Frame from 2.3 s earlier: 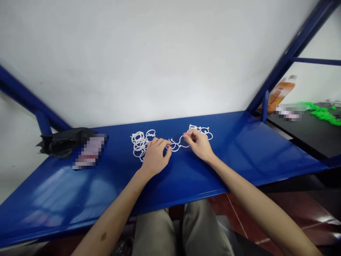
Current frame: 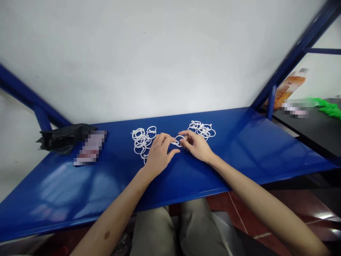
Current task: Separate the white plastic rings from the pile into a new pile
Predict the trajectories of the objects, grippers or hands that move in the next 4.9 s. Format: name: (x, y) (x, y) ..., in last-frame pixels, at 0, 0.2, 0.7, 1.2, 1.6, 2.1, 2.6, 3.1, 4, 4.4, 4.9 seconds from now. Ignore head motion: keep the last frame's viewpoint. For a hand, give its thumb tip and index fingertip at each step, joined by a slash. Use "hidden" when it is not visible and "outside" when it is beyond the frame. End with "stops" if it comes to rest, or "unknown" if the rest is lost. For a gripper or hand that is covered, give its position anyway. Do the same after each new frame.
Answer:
white plastic ring: (180, 141) (182, 140) (181, 144) (184, 141) (181, 147) (185, 140) (200, 129) hidden hidden hidden hidden
white plastic ring: hidden hidden hidden (170, 146) (170, 146) (170, 145) (168, 141) (176, 143) (179, 150) (200, 130) (197, 130)
white plastic ring: (152, 130) (152, 130) (152, 130) (152, 130) (152, 130) (152, 130) (152, 130) (152, 130) (152, 130) (157, 135) (167, 140)
left hand: (177, 148)/(176, 142) (176, 147)/(176, 138) (179, 152)/(179, 149) (177, 149)/(176, 140) (174, 146)/(175, 148) (175, 148)/(172, 141) (171, 145)/(170, 145) (179, 148)/(173, 139) (175, 144)/(174, 146) (165, 144)/(165, 142) (169, 147)/(171, 147)
right hand: (180, 140)/(178, 136) (183, 137)/(180, 134) (181, 140)/(178, 140) (183, 135)/(183, 136) (179, 144)/(177, 144) (185, 135)/(182, 136) (197, 127)/(194, 127) (179, 142)/(178, 143) (178, 145)/(175, 147) (200, 126)/(196, 124) (195, 127)/(192, 125)

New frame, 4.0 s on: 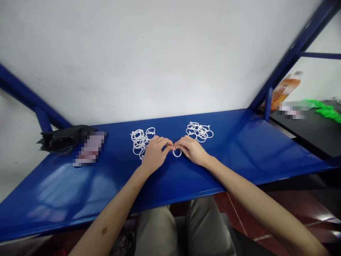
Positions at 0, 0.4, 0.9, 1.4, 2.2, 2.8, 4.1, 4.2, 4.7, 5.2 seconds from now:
white plastic ring: (177, 151) (199, 131) (195, 131) hidden hidden hidden hidden hidden hidden hidden
white plastic ring: (151, 132) (156, 136) (165, 141) (174, 141) (174, 144) (172, 142) (196, 132) hidden hidden hidden
left hand: (173, 145)/(172, 147) (164, 144)/(164, 143) (168, 148)/(170, 147) (169, 142)/(172, 143) (177, 151)/(175, 139) (172, 143)/(175, 140) (177, 154)/(176, 151) (177, 154)/(176, 152) (177, 152)/(175, 151) (174, 143)/(175, 141)
right hand: (177, 146)/(174, 148) (198, 128)/(195, 125) (193, 128)/(190, 126) (176, 146)/(175, 145) (177, 142)/(177, 142) (175, 144)/(175, 143) (191, 130)/(189, 128) (185, 140)/(180, 138) (179, 148)/(179, 147) (178, 141)/(176, 141)

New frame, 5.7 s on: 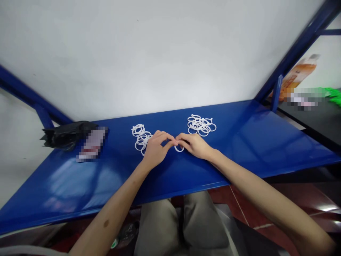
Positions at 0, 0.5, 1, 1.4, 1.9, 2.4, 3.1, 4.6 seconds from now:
white plastic ring: (180, 146) (207, 122) (200, 123) hidden hidden hidden hidden hidden
white plastic ring: hidden hidden hidden (159, 136) (174, 136) (174, 139) (174, 144) hidden
white plastic ring: hidden hidden hidden hidden hidden hidden (167, 142) (177, 141)
left hand: (175, 139)/(174, 143) (140, 135)/(143, 130) (142, 136)/(145, 133) (155, 133)/(158, 131) (173, 141)/(172, 131) (171, 140)/(171, 132) (169, 136)/(171, 137) (179, 146)/(177, 129)
right hand: (177, 141)/(174, 143) (207, 119)/(203, 115) (199, 120)/(197, 119) (176, 138)/(174, 132) (177, 136)/(176, 128) (177, 138)/(177, 137) (175, 140)/(172, 139) (178, 138)/(177, 135)

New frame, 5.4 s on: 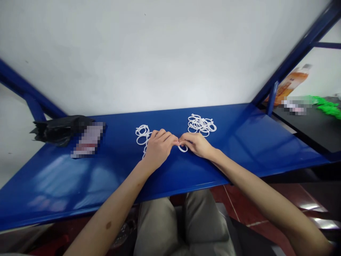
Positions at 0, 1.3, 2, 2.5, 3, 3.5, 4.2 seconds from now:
white plastic ring: hidden hidden (174, 138) (174, 141) (174, 143) (198, 119) hidden
left hand: (178, 140)/(176, 145) (154, 136)/(161, 136) (168, 138)/(171, 137) (170, 137)/(171, 139) (172, 140)/(173, 144) (157, 138)/(164, 132) (165, 141)/(163, 142)
right hand: (181, 141)/(179, 146) (180, 135)/(174, 133) (177, 134)/(177, 137) (176, 137)/(176, 140) (178, 141)/(178, 146) (199, 118)/(195, 118) (212, 116)/(208, 113)

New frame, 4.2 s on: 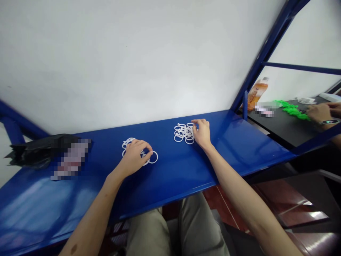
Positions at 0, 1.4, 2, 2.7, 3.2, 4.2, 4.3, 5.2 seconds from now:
white plastic ring: hidden (172, 141) (167, 148) (165, 157) (191, 129) (185, 130) hidden hidden
white plastic ring: hidden (154, 153) (157, 160) (155, 161) (155, 159) (155, 152) (155, 151) (161, 150)
left hand: (152, 151)/(151, 153) (157, 152)/(157, 150) (165, 156)/(160, 145) (159, 152)/(159, 158) (165, 162)/(164, 151) (163, 151)/(159, 145) (162, 150)/(158, 145) (159, 155)/(160, 147)
right hand: (195, 125)/(191, 122) (173, 137)/(170, 136) (168, 144)/(165, 144) (164, 153)/(162, 155) (190, 125)/(188, 123) (182, 127)/(179, 125) (169, 142)/(163, 135) (162, 148)/(162, 148)

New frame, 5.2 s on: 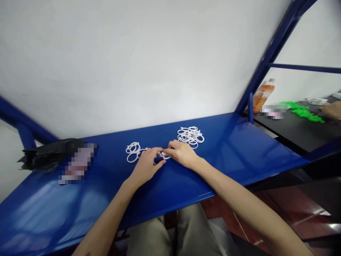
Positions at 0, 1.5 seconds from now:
white plastic ring: (164, 154) (169, 162)
left hand: (163, 160)/(163, 152) (159, 156)/(164, 160)
right hand: (166, 153)/(166, 153) (166, 158)/(167, 160)

